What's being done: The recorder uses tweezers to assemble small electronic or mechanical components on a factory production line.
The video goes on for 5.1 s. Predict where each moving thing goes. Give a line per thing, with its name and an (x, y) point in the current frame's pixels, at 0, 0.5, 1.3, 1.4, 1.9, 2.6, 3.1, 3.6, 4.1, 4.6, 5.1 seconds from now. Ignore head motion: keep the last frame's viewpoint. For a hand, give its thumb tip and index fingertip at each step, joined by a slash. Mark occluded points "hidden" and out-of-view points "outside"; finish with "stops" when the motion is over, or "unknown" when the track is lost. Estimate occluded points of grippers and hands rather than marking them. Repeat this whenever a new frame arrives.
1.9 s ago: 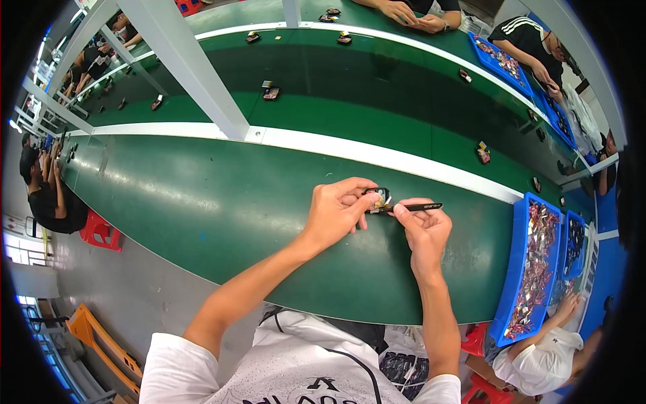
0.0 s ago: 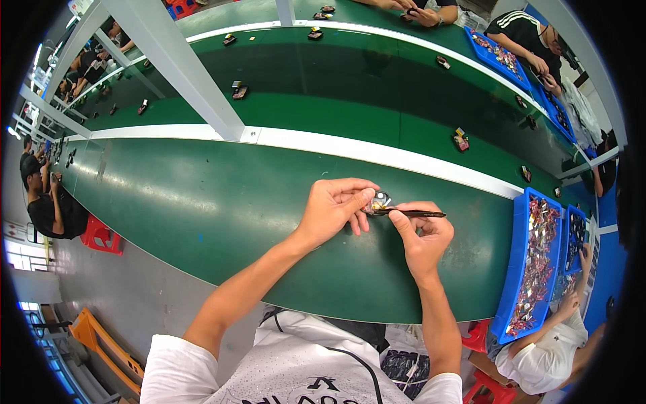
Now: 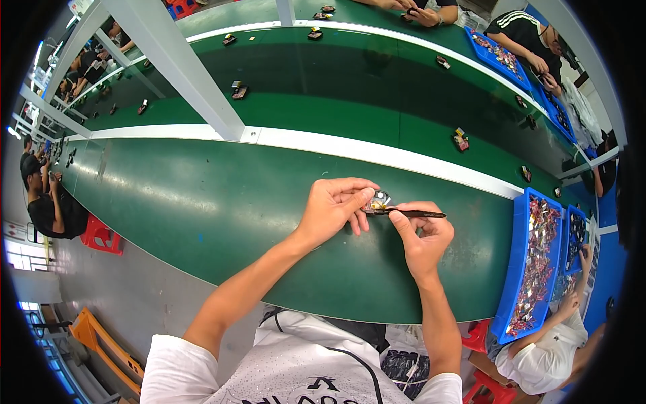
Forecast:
black tweezers: (412, 213) (405, 218) (404, 230) (406, 231) (415, 229) (419, 215) (414, 221) (416, 224) (423, 219) (415, 212) (427, 212)
small black electronic module: (378, 202) (376, 201) (378, 205) (379, 206) (385, 207) (342, 108) (304, 92) stops
small black electronic module: (461, 140) (461, 140) (461, 140) (461, 140) (461, 140) (461, 140) (461, 140) (456, 138) (440, 192) (395, 214) (411, 217)
left hand: (369, 191)/(377, 189) (368, 189)/(376, 188) (375, 203)/(378, 194) (377, 205)/(380, 197) (385, 208)/(385, 199) (341, 106)/(336, 101) (416, 138)/(408, 145) (422, 130)/(410, 134) (383, 171)/(378, 170) (375, 197)/(374, 195) (387, 200)/(388, 196)
right hand: (395, 211)/(400, 208) (388, 214)/(394, 210) (386, 222)/(389, 222) (388, 223)/(391, 224) (395, 223)/(401, 222) (406, 210)/(416, 206) (400, 217)/(410, 214) (404, 219)/(413, 217) (407, 220)/(415, 215) (400, 213)/(405, 208) (413, 212)/(417, 208)

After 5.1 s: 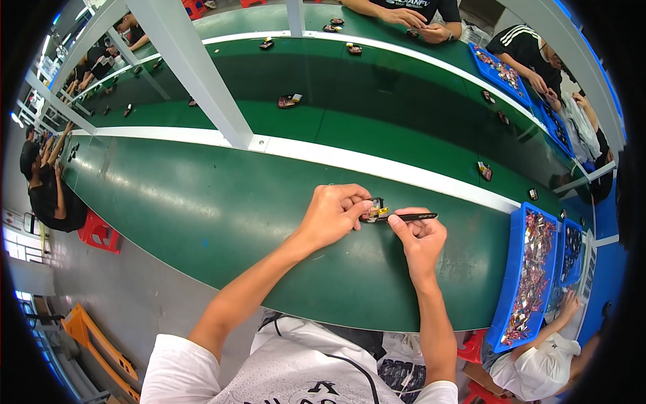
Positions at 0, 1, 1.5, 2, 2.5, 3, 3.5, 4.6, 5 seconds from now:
black tweezers: (408, 217) (428, 223) (437, 229) (438, 238) (436, 236) (438, 239) (440, 242) (438, 252) (428, 255)
small black electronic module: (373, 211) (402, 221) (409, 227) (413, 230) (409, 231) (413, 229) (415, 230) (415, 226) (413, 225)
left hand: (368, 204)/(369, 201) (389, 213)/(391, 207) (397, 211)/(400, 211) (402, 214)/(405, 214) (400, 215)/(403, 216) (402, 213)/(405, 214) (407, 216)/(410, 217) (410, 225)/(413, 215) (408, 223)/(409, 215)
right hand: (393, 218)/(397, 213) (415, 224)/(416, 220) (418, 229)/(424, 223) (419, 234)/(425, 232) (417, 235)/(423, 232) (421, 236)/(428, 232) (422, 239)/(429, 235) (421, 243)/(427, 243) (418, 244)/(421, 246)

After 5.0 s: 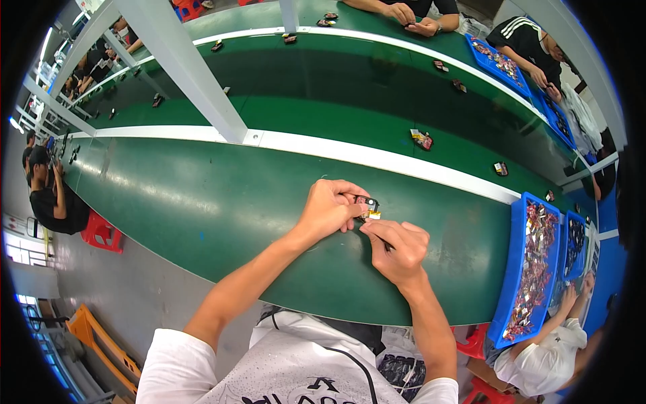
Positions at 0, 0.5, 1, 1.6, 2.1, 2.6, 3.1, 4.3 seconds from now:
black tweezers: (380, 236) (380, 227) (393, 217) (394, 217) (396, 218) (398, 219) (418, 213) (424, 215)
small black electronic module: (366, 208) (369, 210) (378, 193) (338, 107) (315, 104) stops
small black electronic module: (422, 139) (422, 139) (422, 139) (422, 139) (405, 130) (401, 136) (375, 215) (395, 211)
left hand: (363, 206)/(366, 199) (363, 206)/(364, 197) (359, 182)/(360, 174) (325, 99)/(315, 95) (378, 125)/(375, 127) (376, 124)/(373, 129) (368, 197)/(366, 199) (387, 208)/(389, 200)
right hand: (371, 226)/(370, 227) (370, 222)/(372, 224) (380, 213)/(385, 213) (382, 213)/(390, 212) (384, 216)/(392, 214) (383, 217)/(393, 216) (403, 212)/(409, 207) (409, 216)/(411, 211)

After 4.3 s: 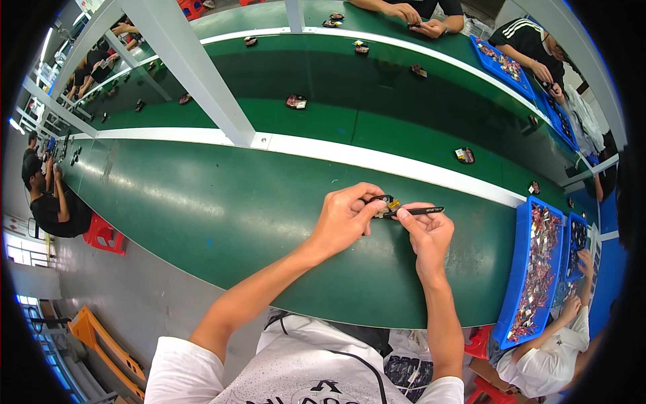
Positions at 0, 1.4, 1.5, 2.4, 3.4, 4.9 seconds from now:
black tweezers: (416, 211) (426, 212) (426, 212) (425, 224) (429, 232) (436, 227)
small black electronic module: (384, 206) (396, 210) (396, 210) (395, 213) (398, 214) (413, 214)
left hand: (380, 204)/(382, 197) (388, 204)/(389, 199) (389, 204)/(390, 200) (387, 197)/(392, 204) (390, 197)/(396, 202) (403, 199)/(406, 201)
right hand: (401, 212)/(404, 208) (413, 213)/(413, 209) (412, 214)/(413, 209) (405, 220)/(411, 217) (404, 226)/(411, 224) (417, 225)/(424, 219)

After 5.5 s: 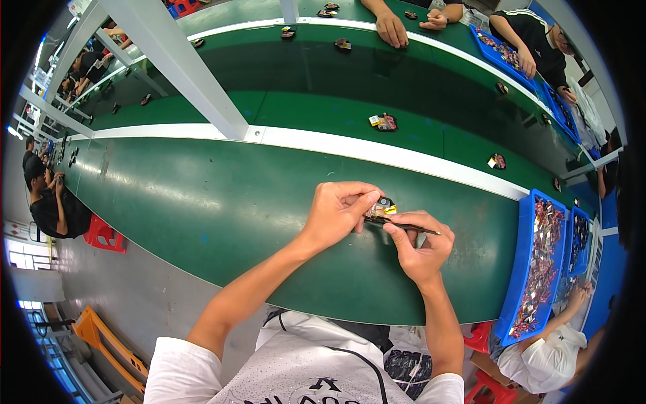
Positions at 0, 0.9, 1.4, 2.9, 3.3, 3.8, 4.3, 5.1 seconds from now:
black tweezers: (410, 227) (424, 229) (428, 228) (445, 226) (445, 230) (465, 223) (458, 226) (476, 223)
small black electronic module: (381, 209) (394, 209) (401, 206) (306, 96) stops
small black electronic module: (384, 122) (384, 122) (384, 122) (360, 118) (349, 114) (408, 193) (433, 227) (455, 230)
left hand: (375, 196)/(380, 197) (392, 203)/(394, 199) (398, 203)/(398, 196) (351, 118)/(344, 124) (344, 106)/(336, 113) (392, 178)/(387, 179) (419, 210)/(412, 210) (438, 213)/(432, 213)
right hand: (388, 222)/(396, 219) (402, 223)/(407, 221) (411, 223)/(414, 221) (431, 224)/(442, 219) (430, 227)/(441, 222) (448, 225)/(454, 219) (444, 226)/(449, 225) (462, 224)/(465, 220)

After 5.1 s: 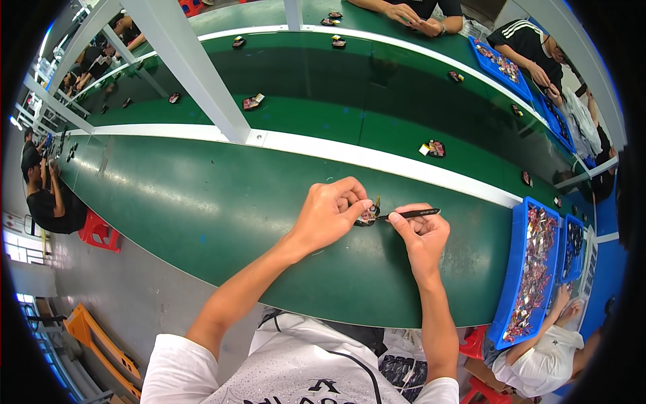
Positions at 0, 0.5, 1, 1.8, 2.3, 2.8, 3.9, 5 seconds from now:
black tweezers: (410, 214) (425, 213) (434, 226) (443, 225) (450, 233) (453, 242) (458, 242) (481, 236)
small black electronic module: (367, 213) (384, 209) (397, 215) (411, 217) (421, 216) (423, 217) (430, 222) (350, 110)
small black electronic module: (434, 148) (434, 148) (434, 148) (434, 148) (434, 148) (434, 148) (434, 148) (416, 134)
left hand: (365, 203)/(360, 203) (380, 201)/(383, 197) (391, 202)/(397, 201) (406, 210)/(409, 201) (414, 209)/(418, 200) (421, 216)/(421, 205) (429, 216)/(427, 211) (401, 132)/(392, 137)
right hand: (393, 214)/(398, 211) (410, 214)/(413, 210) (413, 221)/(419, 220) (425, 224)/(430, 220) (432, 227)/(439, 223) (433, 234)/(440, 233) (442, 236)/(448, 235) (466, 234)/(477, 229)

